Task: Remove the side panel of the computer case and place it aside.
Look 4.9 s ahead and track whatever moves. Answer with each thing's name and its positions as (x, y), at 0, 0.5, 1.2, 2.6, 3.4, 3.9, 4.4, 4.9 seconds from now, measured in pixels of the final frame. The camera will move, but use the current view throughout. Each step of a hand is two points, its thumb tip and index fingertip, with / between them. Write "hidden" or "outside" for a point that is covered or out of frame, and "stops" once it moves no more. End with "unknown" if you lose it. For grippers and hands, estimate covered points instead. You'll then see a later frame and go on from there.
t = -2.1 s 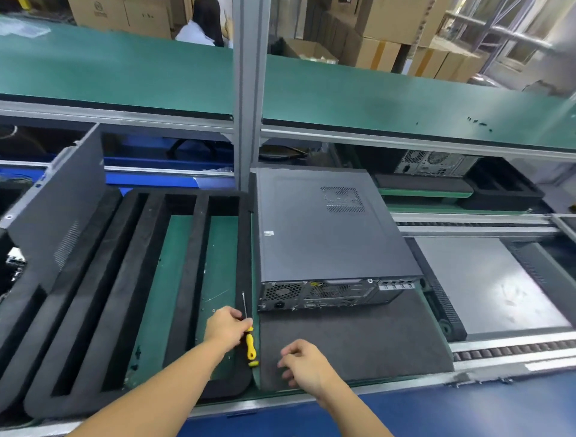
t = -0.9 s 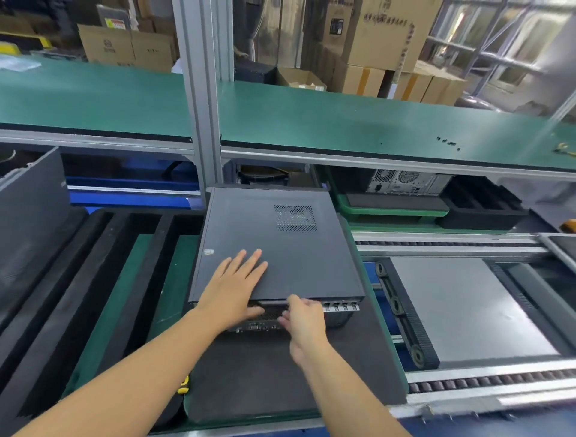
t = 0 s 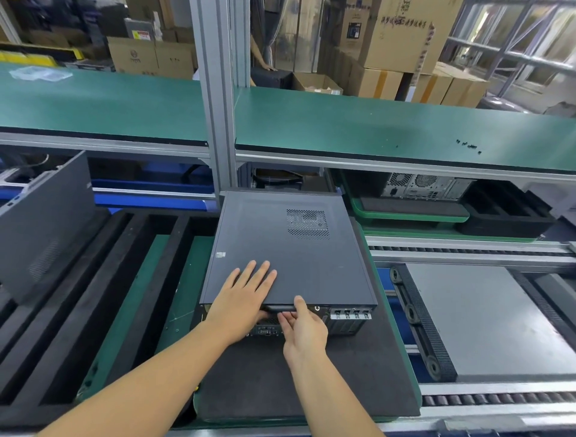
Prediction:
dark gray computer side panel: (286, 249) (288, 252) (286, 250) (298, 213) (159, 214) (98, 202) (79, 193) (55, 198)
left hand: (271, 307)/(272, 265) (251, 310)/(270, 270) (265, 305)/(272, 269) (217, 231)/(233, 201) (61, 285)/(75, 283) (16, 279)/(30, 249) (30, 236)/(19, 251) (30, 241)/(15, 254)
right hand: (293, 299)/(291, 307) (293, 304)/(292, 312) (293, 303)/(294, 308) (297, 221)/(298, 217) (143, 202)/(143, 190) (64, 181)/(77, 171) (66, 151)/(74, 145) (28, 146)/(37, 139)

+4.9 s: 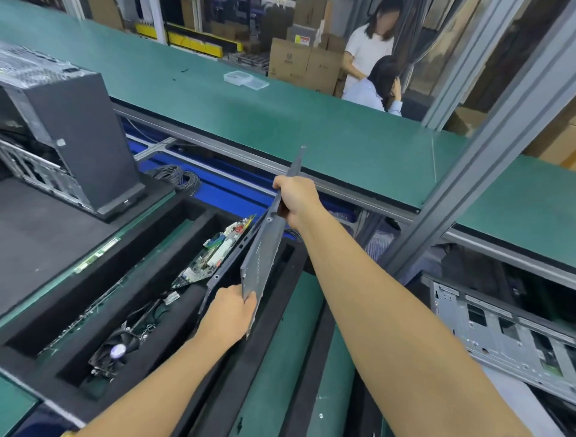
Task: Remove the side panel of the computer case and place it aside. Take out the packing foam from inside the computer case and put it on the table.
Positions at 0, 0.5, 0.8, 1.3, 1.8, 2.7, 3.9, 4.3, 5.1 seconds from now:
dark gray computer side panel: (269, 241) (273, 240) (272, 250) (248, 273) (238, 266) (241, 274) stops
white packing foam sheet: (517, 401) (517, 401) (517, 401) (517, 401) (517, 401) (517, 401) (489, 406) (488, 407) (420, 400)
left hand: (247, 292)/(240, 311) (241, 284)/(236, 303) (242, 295)/(237, 311) (228, 314)/(225, 326) (225, 324)/(222, 328) outside outside/(472, 414) outside/(472, 415) outside/(444, 403)
right hand: (276, 191)/(287, 186) (290, 192)/(297, 188) (289, 205)/(298, 200) (255, 220)/(261, 223) (248, 278)/(245, 277) outside/(339, 433) outside/(526, 388) (532, 436)/(521, 408) outside/(450, 411)

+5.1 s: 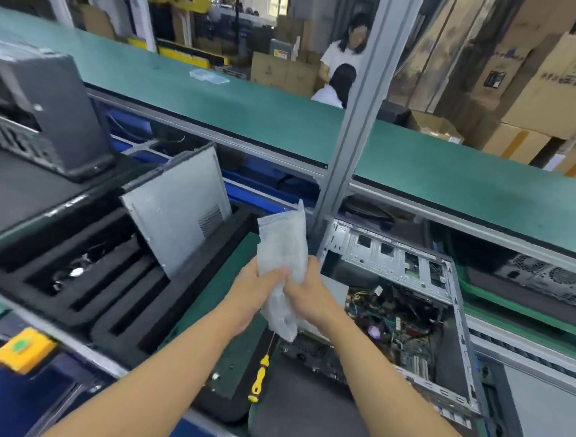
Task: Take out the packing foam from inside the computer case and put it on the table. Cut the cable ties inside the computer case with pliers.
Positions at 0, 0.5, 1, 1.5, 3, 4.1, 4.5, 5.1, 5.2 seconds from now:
white packing foam sheet: (283, 266) (54, 272) outside outside hidden outside stops
left hand: (288, 269)/(288, 255) (10, 254)/(39, 256) outside outside (201, 275)/(210, 284) outside outside outside outside
right hand: (277, 272)/(292, 261) (14, 299)/(22, 256) outside outside (194, 292)/(180, 291) outside outside outside outside

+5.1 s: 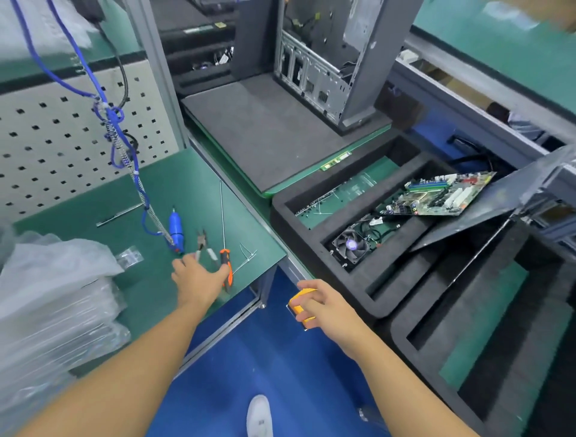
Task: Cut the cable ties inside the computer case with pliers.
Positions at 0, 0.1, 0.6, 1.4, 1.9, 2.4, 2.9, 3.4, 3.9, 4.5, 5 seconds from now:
gray-handled cutting pliers: (204, 252) (240, 249) (572, 317) outside outside outside outside outside outside outside outside
left hand: (227, 265)/(201, 262) (254, 259)/(242, 255) outside outside outside outside outside outside outside outside outside
right hand: (299, 299)/(296, 286) (301, 293)/(299, 277) (526, 350)/(533, 290) outside outside outside outside outside outside outside outside

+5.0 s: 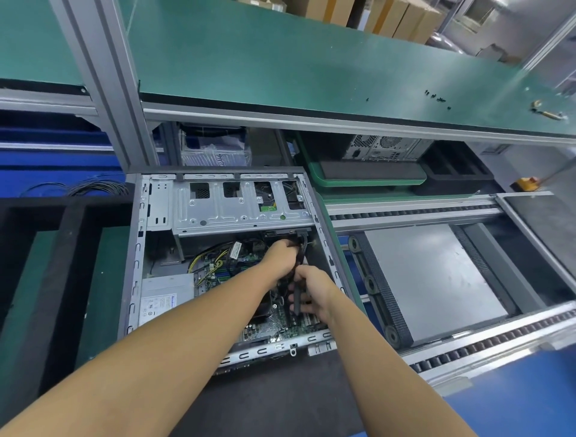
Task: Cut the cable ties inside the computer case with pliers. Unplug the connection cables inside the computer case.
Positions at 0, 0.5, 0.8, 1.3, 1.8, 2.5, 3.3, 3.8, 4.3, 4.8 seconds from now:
gray-handled cutting pliers: (299, 268) (300, 263) (299, 268) (265, 283) (187, 301) outside hidden hidden hidden hidden
black connection cable bundle: (296, 249) (297, 246) (296, 249) (293, 262) stops
left hand: (295, 248)/(298, 247) (293, 249)/(296, 249) (286, 250)/(293, 250) (263, 260)/(273, 266) (136, 221)/(154, 218) unknown
right hand: (294, 281)/(288, 280) (297, 283)/(295, 277) (291, 289)/(286, 287) (249, 316)/(238, 304) (193, 354)/(143, 308) outside unknown

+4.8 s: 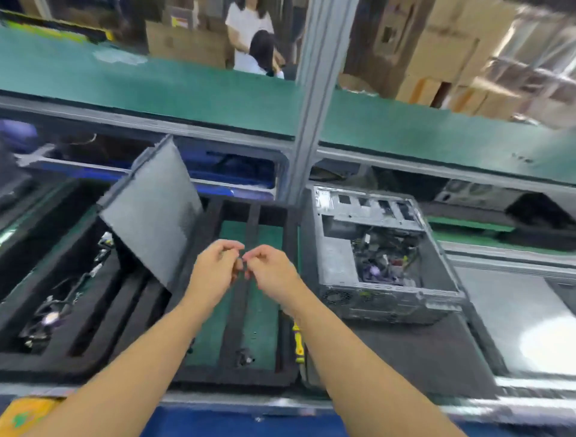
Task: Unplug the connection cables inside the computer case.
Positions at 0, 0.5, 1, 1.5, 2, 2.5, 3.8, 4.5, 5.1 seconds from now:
black connection cable bundle: (400, 248) (400, 248) (400, 248) (410, 251) (413, 249) (405, 251) (402, 251) (412, 243) (399, 262)
left hand: (232, 255)/(244, 250) (355, 254)/(347, 239) (356, 264)/(347, 235) (357, 243)/(344, 238) (354, 246)/(347, 245) (353, 244)/(350, 245) (349, 244)/(346, 247) stops
right hand: (250, 261)/(242, 262) (390, 267)/(393, 275) (390, 277)/(389, 286) (412, 249)/(414, 252) (415, 244)/(422, 246) (419, 240)/(408, 245) (412, 241)/(406, 245) (412, 238)/(412, 245) (403, 259)/(399, 268)

